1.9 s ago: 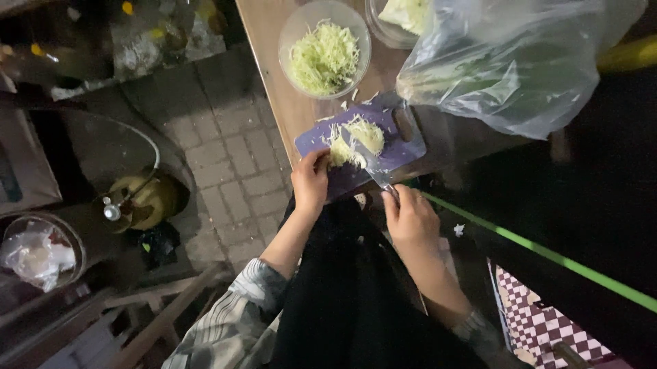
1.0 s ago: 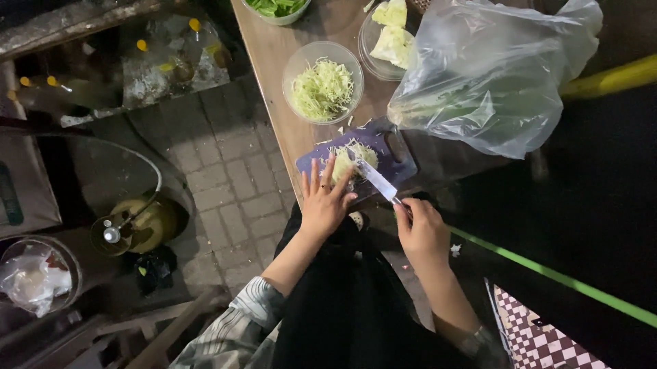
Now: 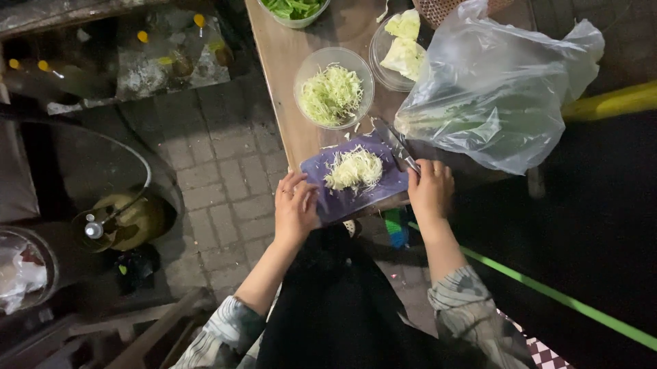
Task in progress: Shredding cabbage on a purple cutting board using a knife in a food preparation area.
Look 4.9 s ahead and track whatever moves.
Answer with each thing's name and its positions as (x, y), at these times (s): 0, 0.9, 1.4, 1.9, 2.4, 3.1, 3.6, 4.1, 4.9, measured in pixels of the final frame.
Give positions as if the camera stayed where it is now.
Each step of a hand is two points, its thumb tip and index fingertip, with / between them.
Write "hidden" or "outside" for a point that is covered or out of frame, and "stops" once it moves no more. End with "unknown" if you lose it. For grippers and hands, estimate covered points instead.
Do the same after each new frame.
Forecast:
handful of shredded cabbage: (354, 169) (348, 166) (349, 170) (368, 187) (352, 100) (350, 112) (340, 102) stops
left hand: (317, 194)/(316, 189) (276, 207)/(276, 199) (257, 155)/(256, 147) (243, 107)/(246, 101) (215, 101)/(220, 95) (192, 104)/(198, 100) (192, 107)/(198, 103) (204, 108)/(209, 103) (211, 111)/(215, 105)
right hand: (410, 170)/(419, 164) (332, 185)/(349, 156) (346, 186)/(349, 169) (362, 184)/(374, 181) (331, 104)/(356, 96) (344, 124)/(349, 120) (380, 115)/(374, 106) (327, 164)/(343, 153) (372, 178)/(374, 168)

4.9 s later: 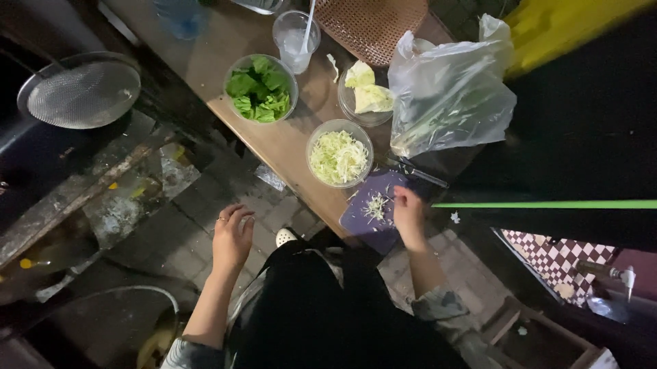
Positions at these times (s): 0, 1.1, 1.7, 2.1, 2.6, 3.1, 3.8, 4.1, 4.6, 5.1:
pinch of loose cabbage shreds: (376, 207) (382, 209) (355, 148) (347, 156) hidden hidden hidden hidden hidden hidden
right hand: (398, 198)/(394, 189) (384, 215)/(379, 207) (360, 149)/(358, 143) (349, 163)/(341, 148) (418, 208)/(411, 203) (373, 234)/(379, 221) (373, 223)/(370, 212) (387, 217)/(385, 213) (362, 158)/(364, 147) (344, 164)/(344, 147)

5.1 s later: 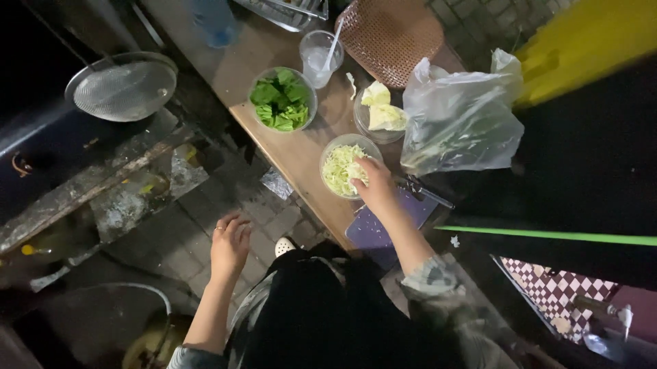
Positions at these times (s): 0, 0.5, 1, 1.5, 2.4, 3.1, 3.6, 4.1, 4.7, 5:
cabbage wedge: (376, 94) (376, 94) (376, 94) (376, 94) (376, 94) (376, 94) (376, 94) (376, 94) (376, 94) (406, 161)
left hand: (248, 230)/(248, 222) (254, 226)/(254, 217) (245, 226)/(248, 220) (248, 225)/(252, 219) (257, 225)/(260, 219) (376, 275)/(376, 254) (287, 295)/(290, 275) (392, 355)/(358, 319) (302, 319)/(268, 314) (300, 334)/(274, 325)
right hand: (354, 178)/(355, 162) (374, 168)/(368, 160) (387, 170)/(386, 172) (362, 189)/(360, 173) (365, 195)/(368, 193) (387, 260)/(360, 248) (399, 368)/(378, 333) (361, 309)/(333, 305) (425, 168)/(422, 153) (412, 171)/(413, 146)

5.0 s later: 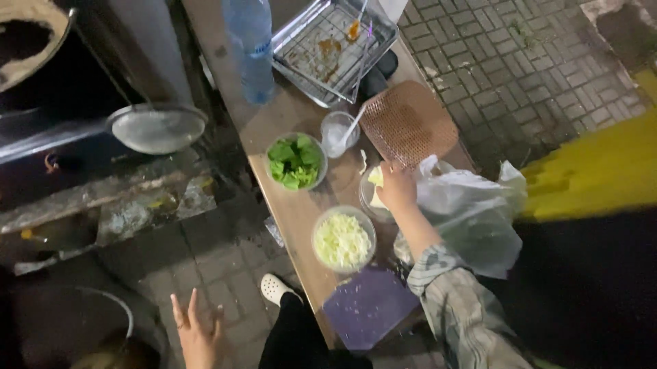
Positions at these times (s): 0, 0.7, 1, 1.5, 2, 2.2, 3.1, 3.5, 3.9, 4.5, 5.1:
kitchen knife: (375, 205) (375, 205) (375, 205) (375, 205) (367, 195) (370, 204) (351, 227) stops
cabbage wedge: (377, 177) (378, 193) (368, 229) (335, 232) stops
left hand: (221, 312)/(196, 292) (219, 305)/(197, 283) (252, 285)/(237, 257) (313, 270)/(308, 251) (336, 247)/(331, 229) (336, 243)/(331, 229) (341, 236)/(330, 222) (345, 237)/(332, 217) (338, 242)/(337, 231) (332, 237)/(327, 225) (335, 243)/(334, 225)
right hand: (378, 187)/(383, 163) (380, 193)/(379, 193) (365, 235)/(369, 217) (368, 233)/(361, 219) (383, 218)/(384, 208) (383, 226)/(385, 215) (360, 254)/(358, 235) (360, 250)/(361, 234) (360, 250)/(358, 243) (360, 253)/(359, 239) (360, 254)/(357, 254)

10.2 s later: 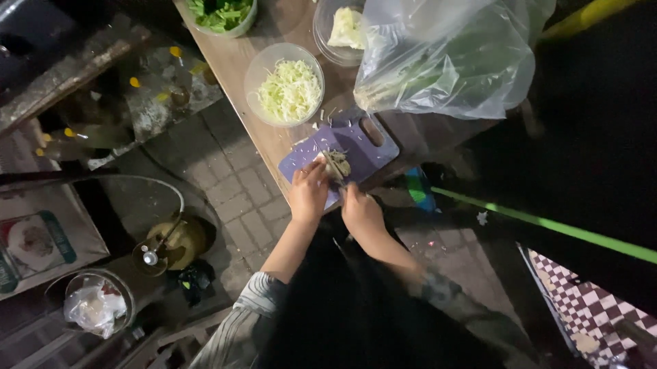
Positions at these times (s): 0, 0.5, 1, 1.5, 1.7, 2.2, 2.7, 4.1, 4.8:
right hand: (345, 195)/(352, 191) (352, 200)/(358, 194) (345, 188)/(351, 193) (351, 202)/(357, 195) (353, 207)/(360, 202) (345, 195)/(353, 186) (345, 188)/(350, 187) (344, 194)/(350, 194) (345, 202)/(356, 199)

